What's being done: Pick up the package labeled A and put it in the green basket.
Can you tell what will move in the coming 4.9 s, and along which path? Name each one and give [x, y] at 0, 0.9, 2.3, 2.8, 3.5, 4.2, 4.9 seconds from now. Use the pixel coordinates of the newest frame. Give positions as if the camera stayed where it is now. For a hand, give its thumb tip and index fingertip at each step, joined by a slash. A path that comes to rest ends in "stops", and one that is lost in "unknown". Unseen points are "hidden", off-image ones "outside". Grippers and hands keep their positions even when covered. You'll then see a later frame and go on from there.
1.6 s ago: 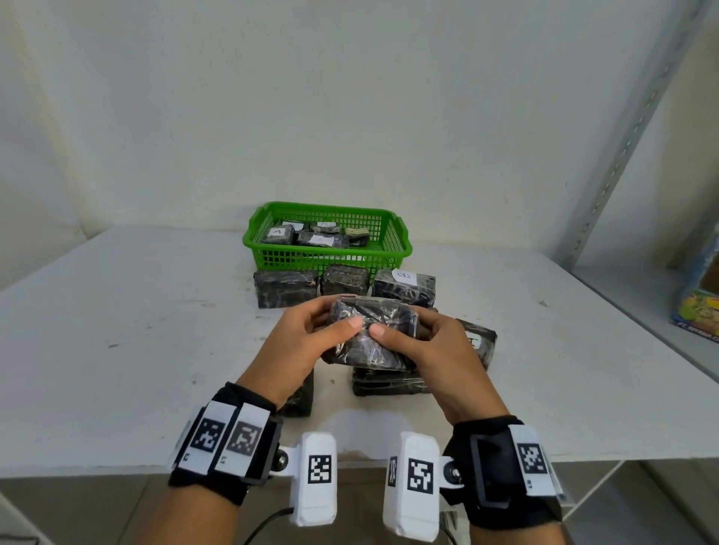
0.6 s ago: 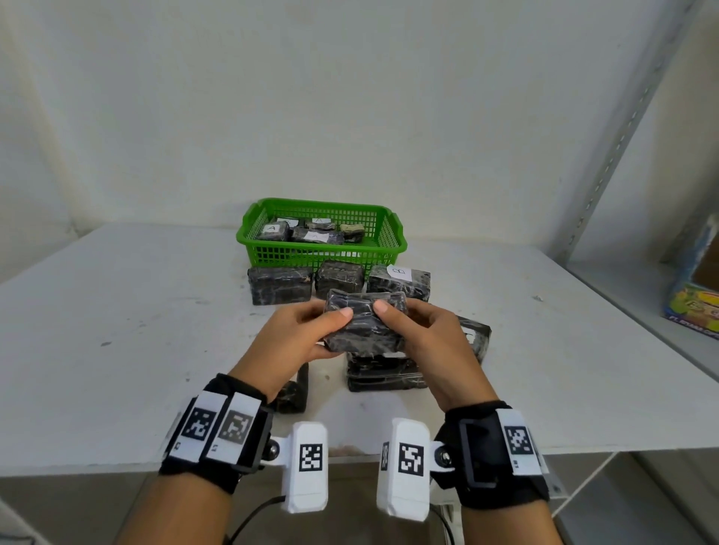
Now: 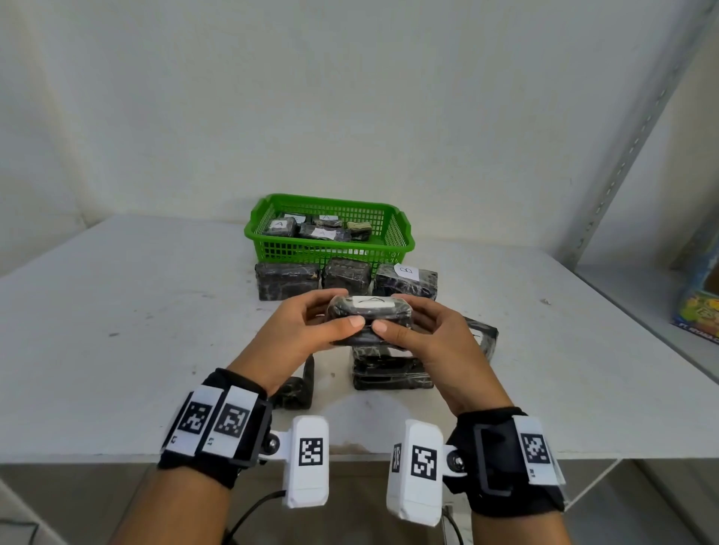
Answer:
square black wrapped package labeled A: [370, 318] [375, 327] [373, 294] [367, 306] [365, 308] [373, 295] [362, 305]
left hand: [363, 328]/[352, 294] [366, 319]/[360, 293] [362, 329]/[348, 282] [359, 309]/[362, 294] [364, 344]/[351, 270] [371, 333]/[361, 264] [349, 321]/[346, 265]
right hand: [373, 327]/[390, 294] [391, 321]/[395, 306] [389, 284]/[367, 293] [375, 301]/[371, 297] [382, 292]/[367, 303] [389, 283]/[368, 290] [377, 326]/[384, 278]

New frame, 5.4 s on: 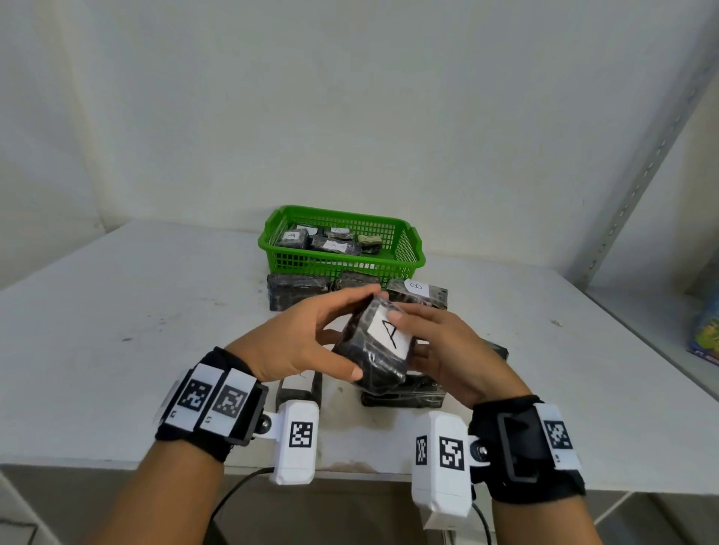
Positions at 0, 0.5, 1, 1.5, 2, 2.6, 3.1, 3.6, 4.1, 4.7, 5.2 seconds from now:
square black wrapped package labeled A: [376, 344] [377, 312] [379, 240] [338, 238] [328, 248] stops
narrow black wrapped package labeled A: [300, 389] [300, 389] [300, 389] [300, 389] [300, 389] [300, 389] [300, 389] [300, 389] [300, 389] [288, 378] [292, 350]
left hand: [359, 372]/[378, 290] [355, 294]/[359, 297] [307, 211]/[306, 215] [285, 228]/[279, 228] [268, 235]/[264, 243] [266, 234]/[267, 243] [274, 235]/[271, 235] [313, 198]/[296, 180] [317, 274]/[318, 254] [322, 380]/[281, 387] [301, 368]/[307, 353]
right hand: [390, 311]/[378, 310] [391, 291]/[384, 290] [391, 226]/[389, 232] [337, 223]/[348, 237] [337, 232]/[354, 241] [336, 250]/[350, 252] [352, 227]/[361, 234] [336, 232]/[361, 207] [317, 292]/[348, 246] [323, 392]/[303, 349] [319, 358]/[314, 331]

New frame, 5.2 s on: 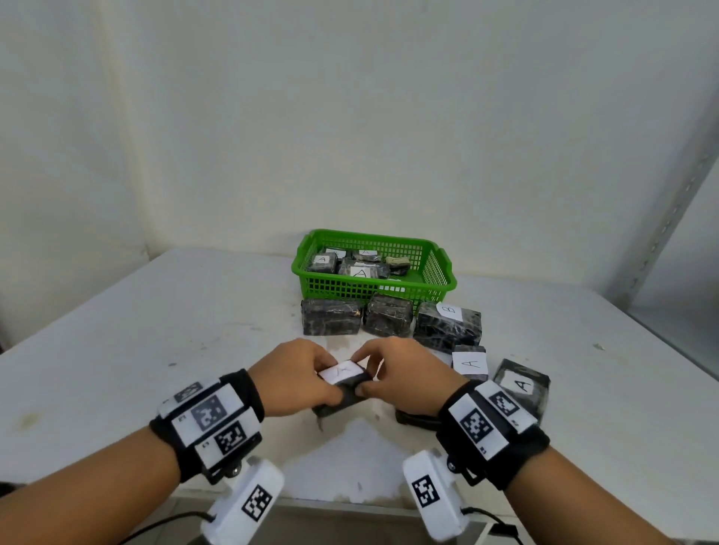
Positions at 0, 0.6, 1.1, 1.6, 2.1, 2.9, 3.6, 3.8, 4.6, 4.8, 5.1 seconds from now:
narrow black wrapped package labeled A: [342, 385] [373, 349] [390, 353] [393, 353] [391, 344] [398, 354] [403, 334] [401, 337] [400, 340] [403, 341] [403, 349]
left hand: [340, 397]/[345, 380] [367, 358]/[370, 336] [381, 344]/[386, 338] [385, 345]/[391, 343] [387, 366]/[392, 321] [391, 352]/[395, 329] [396, 341]/[391, 316] [388, 339]/[387, 329] [391, 353]/[387, 319] [396, 369]/[393, 317] [389, 346]/[394, 338]
right hand: [356, 386]/[350, 358] [384, 347]/[387, 334] [395, 347]/[397, 341] [409, 351]/[404, 345] [405, 349]/[394, 347] [409, 352]/[407, 344] [419, 331]/[410, 331] [416, 337]/[410, 330] [414, 346]/[420, 324] [416, 335]/[407, 345] [410, 348]/[408, 342]

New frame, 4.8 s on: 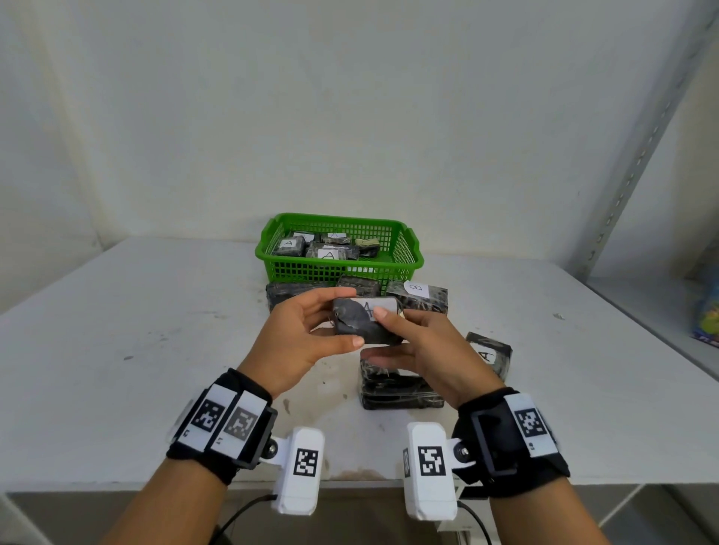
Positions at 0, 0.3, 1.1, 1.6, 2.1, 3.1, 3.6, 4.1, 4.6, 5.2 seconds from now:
left hand: [358, 346]/[354, 295] [352, 324]/[357, 316] [354, 329]/[357, 314] [364, 340]/[362, 311] [362, 339]/[360, 303] [362, 329]/[362, 295] [360, 322]/[359, 293] [358, 360]/[345, 278] [359, 338]/[356, 306] [356, 341]/[364, 310]
right hand: [377, 311]/[370, 323] [373, 325]/[372, 319] [373, 330]/[373, 325] [383, 299]/[369, 307] [371, 317]/[361, 318] [370, 312]/[360, 309] [375, 310]/[365, 299] [378, 331]/[382, 291] [386, 299]/[363, 311] [366, 329]/[360, 312]

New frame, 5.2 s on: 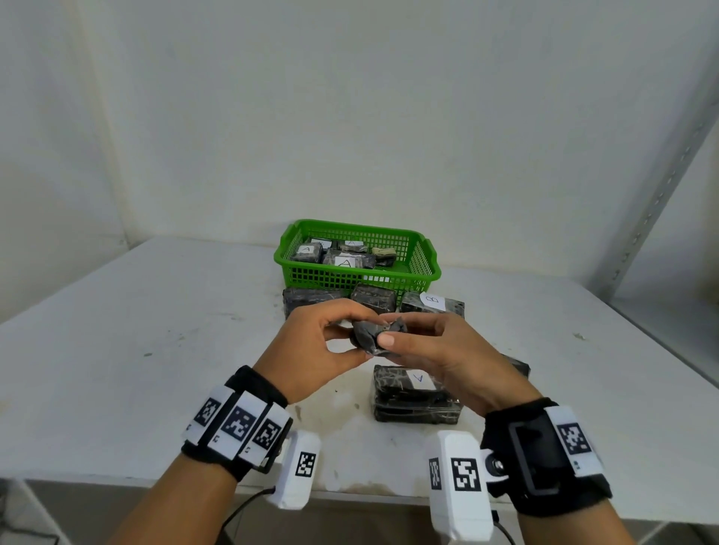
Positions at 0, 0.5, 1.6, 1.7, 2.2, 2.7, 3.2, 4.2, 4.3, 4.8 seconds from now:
narrow black wrapped package labeled A: [377, 336] [381, 340] [375, 330] [375, 327] [369, 273] [339, 235] [331, 252] [306, 261] [308, 264] [309, 267]
left hand: [372, 352]/[381, 320] [373, 359]/[385, 326] [375, 355]/[380, 323] [372, 349]/[380, 318] [368, 275]/[368, 265] [329, 222]/[331, 232] [297, 247]/[290, 249] [288, 248]/[287, 256] [287, 251]/[289, 260] [287, 251]/[288, 250]
right hand: [383, 340]/[376, 323] [375, 337]/[374, 333] [383, 312]/[374, 303] [374, 313]/[376, 297] [372, 270]/[371, 267] [351, 231]/[348, 238] [337, 249]/[340, 252] [313, 260]/[331, 257] [314, 265]/[332, 262] [321, 264]/[332, 263]

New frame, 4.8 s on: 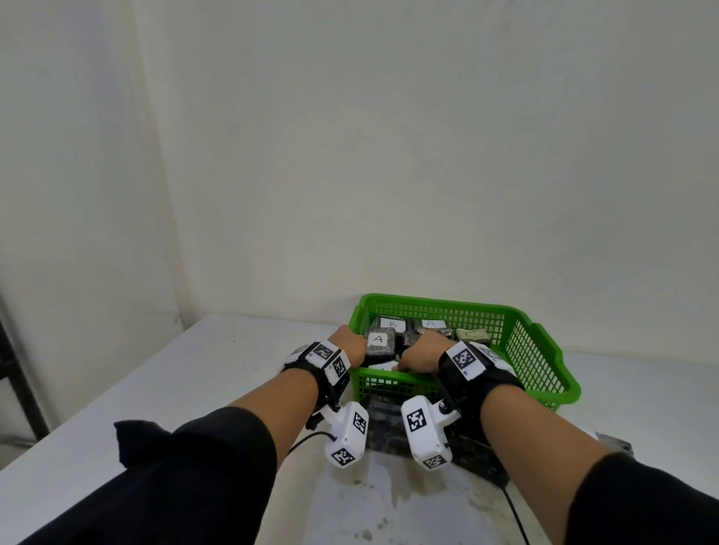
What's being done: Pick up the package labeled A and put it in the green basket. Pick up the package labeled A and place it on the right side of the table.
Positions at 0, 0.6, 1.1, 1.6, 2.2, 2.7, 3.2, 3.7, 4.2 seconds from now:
left hand: [355, 342]/[357, 345] [353, 342]/[353, 347] [355, 342]/[355, 349] [355, 343]/[356, 349] [409, 323]/[400, 293] [549, 522]/[526, 421] outside outside outside
right hand: [399, 365]/[411, 359] [393, 364]/[411, 366] [386, 369]/[412, 367] [407, 361]/[417, 370] [495, 359]/[497, 320] [572, 518]/[564, 398] outside/[697, 531] outside outside

